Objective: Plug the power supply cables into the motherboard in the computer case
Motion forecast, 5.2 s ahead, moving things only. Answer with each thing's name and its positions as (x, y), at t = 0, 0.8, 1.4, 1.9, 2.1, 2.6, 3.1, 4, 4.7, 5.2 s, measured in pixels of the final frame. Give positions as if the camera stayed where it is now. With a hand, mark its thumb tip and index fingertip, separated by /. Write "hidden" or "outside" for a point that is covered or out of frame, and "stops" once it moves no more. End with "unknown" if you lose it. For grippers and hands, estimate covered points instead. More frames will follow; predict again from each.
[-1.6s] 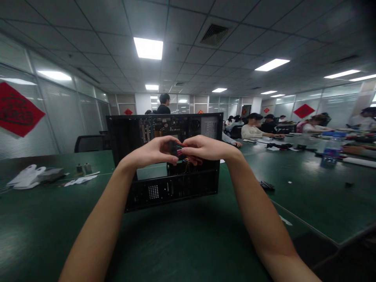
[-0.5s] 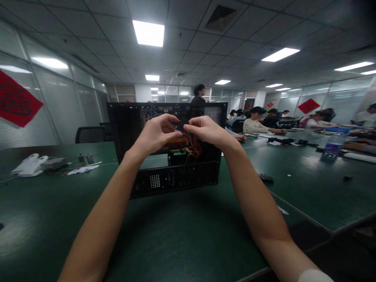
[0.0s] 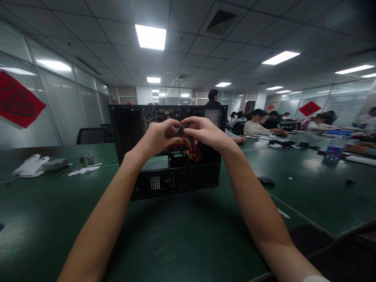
multicolored power cable bundle: (189, 144) (184, 145) (178, 150) (178, 157) (177, 158) (177, 159) (176, 159) (173, 157) stops
left hand: (184, 141)/(181, 128) (176, 135)/(179, 131) (172, 142)/(175, 140) (172, 153)/(173, 154) stops
right hand: (182, 131)/(179, 124) (181, 129)/(182, 125) (181, 141)/(174, 139) (185, 152)/(183, 153) (184, 154)/(183, 156) (184, 157)/(183, 157) (182, 157)/(182, 157) (179, 152)/(177, 153) stops

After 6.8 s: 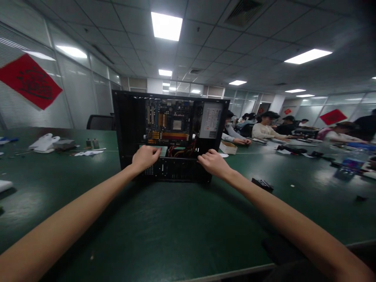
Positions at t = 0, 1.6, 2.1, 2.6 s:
black computer case: (170, 138) (136, 140) (136, 139) (143, 141)
right hand: (198, 161)/(201, 162) (111, 171)/(111, 162) (109, 172)/(110, 164) (119, 184)/(129, 175)

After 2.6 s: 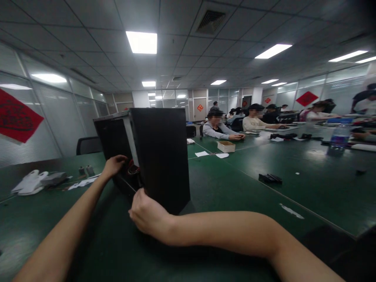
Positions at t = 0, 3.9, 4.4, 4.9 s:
black computer case: (143, 159) (171, 155) stops
multicolored power cable bundle: (133, 168) (178, 157) (183, 166) (185, 159)
left hand: (126, 159)/(128, 160) (172, 160)/(167, 165) (180, 181)/(187, 172) (180, 171)/(182, 150)

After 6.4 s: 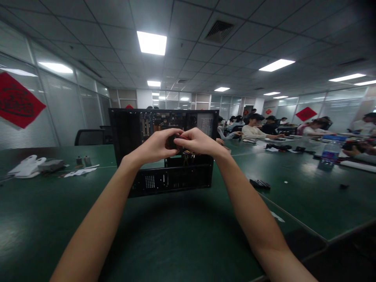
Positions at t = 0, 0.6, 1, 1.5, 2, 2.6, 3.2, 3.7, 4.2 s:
multicolored power cable bundle: (184, 152) (184, 157) (185, 156) (183, 153) (177, 156) (174, 157) (174, 160) (173, 160) (169, 159)
left hand: (180, 152)/(187, 135) (173, 155)/(184, 144) (176, 153)/(185, 141) (175, 148)/(180, 135) (170, 150)/(173, 141) (168, 151)/(170, 151) (167, 155)/(169, 157) stops
right hand: (173, 142)/(183, 149) (170, 149)/(179, 154) (175, 151)/(180, 154) (173, 139)/(178, 148) (176, 146)/(170, 143) (183, 153)/(181, 151) (180, 158)/(180, 157) (180, 160)/(180, 158) (174, 156)/(173, 154)

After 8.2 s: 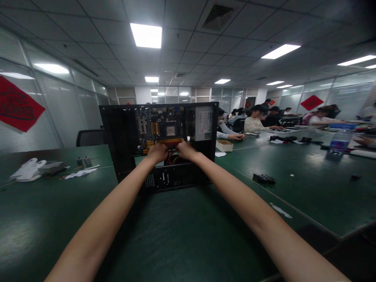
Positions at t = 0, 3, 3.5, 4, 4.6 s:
black computer case: (164, 146) hidden (133, 160) (155, 155) (170, 145)
multicolored power cable bundle: (172, 157) hidden hidden (164, 168) (164, 168)

